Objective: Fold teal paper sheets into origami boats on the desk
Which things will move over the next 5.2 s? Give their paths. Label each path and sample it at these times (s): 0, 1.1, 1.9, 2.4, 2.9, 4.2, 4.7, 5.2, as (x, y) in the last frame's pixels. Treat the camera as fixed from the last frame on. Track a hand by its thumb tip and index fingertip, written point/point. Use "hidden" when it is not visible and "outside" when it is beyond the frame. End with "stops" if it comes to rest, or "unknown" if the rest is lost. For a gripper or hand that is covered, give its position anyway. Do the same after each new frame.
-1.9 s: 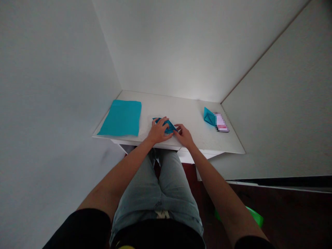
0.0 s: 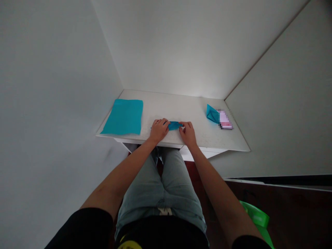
left hand: (167, 127)/(170, 124) (170, 128)/(171, 123) (172, 128)/(172, 127) (170, 126)/(171, 125) (169, 125)/(170, 125) (169, 125)/(170, 119) (173, 134)/(178, 124) (173, 136)/(178, 123)
right hand: (181, 128)/(178, 123) (181, 124)/(181, 128) (184, 123)/(184, 125) (174, 129)/(176, 128) (175, 131)/(173, 131) (177, 132)/(176, 128) (177, 131)/(176, 123) (177, 130)/(181, 122)

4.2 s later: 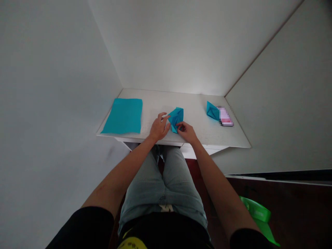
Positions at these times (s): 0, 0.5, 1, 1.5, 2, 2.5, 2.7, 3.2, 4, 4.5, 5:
teal origami paper: (176, 119) (177, 125) (178, 125) (177, 127) (177, 128) (176, 127) (175, 127) (175, 127) (174, 129) stops
left hand: (169, 123)/(170, 117) (173, 132)/(178, 121) (173, 134)/(178, 121) (175, 133)/(178, 120) (175, 133)/(178, 119) (175, 133)/(177, 120) (175, 132)/(177, 119) (176, 131)/(176, 120) (174, 128)/(177, 122) (174, 127)/(176, 123) (174, 128)/(175, 128)
right hand: (177, 130)/(176, 126) (177, 128)/(177, 121) (177, 127)/(181, 120) (178, 127)/(179, 122) (177, 131)/(177, 122) (176, 131)/(176, 122) (176, 130)/(175, 123) (176, 130)/(174, 125) (174, 130)/(173, 126) (173, 133)/(172, 130) (175, 128)/(176, 131)

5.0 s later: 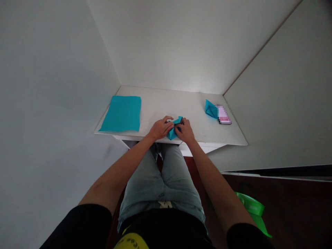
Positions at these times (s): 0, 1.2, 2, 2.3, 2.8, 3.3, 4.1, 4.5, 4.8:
teal origami paper: (174, 129) (175, 120) (174, 117) (175, 118) (176, 115) (172, 119) (167, 122) (174, 125) (175, 126)
left hand: (172, 126)/(173, 126) (168, 119)/(168, 115) (163, 118)/(162, 112) (167, 119)/(168, 115) (170, 115)/(170, 113) (163, 118)/(163, 114) (172, 129)/(169, 120) (179, 133)/(177, 124) (167, 121)/(163, 113)
right hand: (174, 126)/(175, 129) (182, 120)/(181, 119) (188, 119)/(188, 115) (187, 119)/(187, 114) (187, 119)/(187, 114) (189, 119)/(189, 114) (190, 124)/(191, 117) (178, 125)/(178, 120) (181, 127)/(184, 118)

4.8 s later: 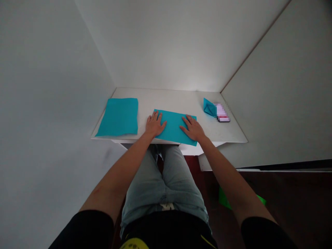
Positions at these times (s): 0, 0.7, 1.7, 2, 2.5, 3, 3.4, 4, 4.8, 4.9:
teal origami paper: (174, 127) (175, 125) (127, 100) (119, 112) (122, 115) stops
teal origami paper: (210, 108) (210, 108) (210, 108) (210, 108) (210, 108) (210, 108) (210, 108) (209, 108) (173, 124) (172, 125)
left hand: (166, 122)/(161, 113) (170, 133)/(169, 121) (106, 102)/(115, 92) (117, 128)/(116, 129) (138, 113)/(137, 114) (137, 123)/(131, 114) (137, 123)/(131, 115) (137, 122)/(131, 115) (170, 125)/(168, 119) (171, 127)/(168, 120)
right hand: (181, 127)/(183, 118) (182, 124)/(184, 115) (195, 117)/(195, 111) (196, 117)/(195, 112) (195, 117)/(193, 113) (192, 119)/(193, 114) (198, 120)/(204, 115) (196, 119)/(203, 113) (172, 123)/(173, 121) (173, 124)/(172, 120)

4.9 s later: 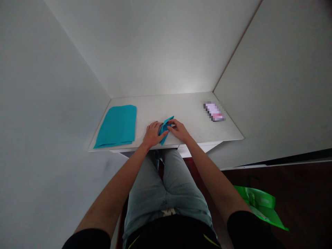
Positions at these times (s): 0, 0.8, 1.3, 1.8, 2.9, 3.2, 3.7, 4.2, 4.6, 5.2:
teal origami paper: (165, 129) (169, 127) (168, 127) (168, 128) (169, 123) (170, 123) (171, 122) (165, 121) (157, 124) (160, 128)
left hand: (165, 130)/(163, 124) (163, 132)/(166, 126) (164, 131)/(166, 125) (164, 131)/(166, 125) (161, 130)/(161, 125) (162, 127)/(160, 125) (157, 127)/(159, 126) (149, 119)/(149, 121) (144, 118)/(144, 121) (155, 122)/(152, 122)
right hand: (167, 127)/(167, 124) (177, 119)/(180, 118) (176, 118)/(177, 117) (176, 120)/(176, 118) (184, 121)/(184, 120) (184, 119)/(185, 119) (185, 118)/(187, 119) (183, 116)/(183, 118) (171, 123)/(174, 115) (164, 132)/(166, 121)

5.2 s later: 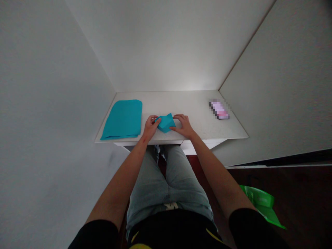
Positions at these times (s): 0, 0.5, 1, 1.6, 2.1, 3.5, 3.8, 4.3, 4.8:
teal origami paper: (166, 123) (164, 116) (171, 120) (171, 126) stops
left hand: (161, 118)/(157, 118) (161, 120)/(159, 121) (170, 127)/(169, 129) (166, 125)/(167, 123) (165, 126)/(167, 126) (166, 123)/(163, 122) (166, 123)/(165, 125) (165, 124)/(165, 126) (165, 124)/(166, 123)
right hand: (169, 128)/(171, 118) (174, 121)/(177, 114) (174, 121)/(177, 123) (171, 124)/(173, 123) (172, 123)/(174, 127) (173, 123)/(174, 124) (174, 122)/(174, 124) (175, 121)/(175, 122) (176, 121)/(173, 122)

